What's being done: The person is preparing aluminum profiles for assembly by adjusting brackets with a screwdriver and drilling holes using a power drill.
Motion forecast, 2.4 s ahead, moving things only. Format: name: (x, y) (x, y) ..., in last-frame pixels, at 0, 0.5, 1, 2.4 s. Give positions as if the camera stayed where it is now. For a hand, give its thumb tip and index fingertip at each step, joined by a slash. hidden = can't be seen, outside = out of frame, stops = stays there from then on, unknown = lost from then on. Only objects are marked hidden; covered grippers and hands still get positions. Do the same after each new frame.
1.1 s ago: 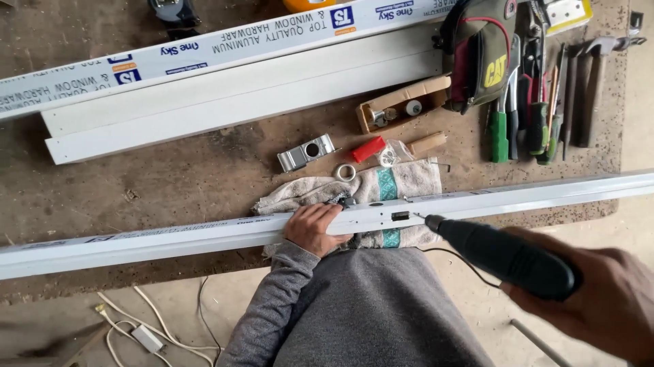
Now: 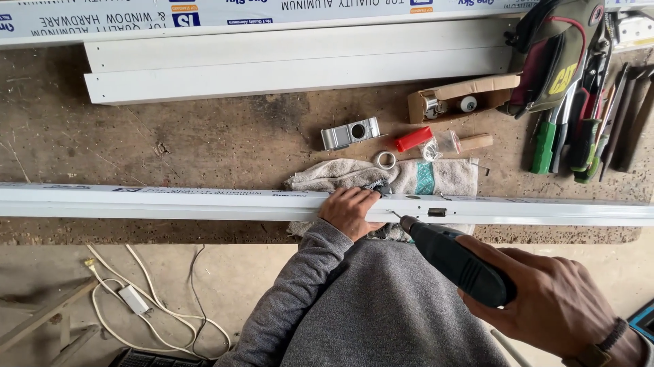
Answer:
dark green corded power drill: (460, 264) (449, 257) outside outside
left hand: (385, 224)/(377, 194) (387, 223)/(378, 193) (390, 223)/(389, 194) (364, 202)/(355, 183)
right hand: (467, 299)/(461, 233) (454, 286)/(452, 229) outside outside

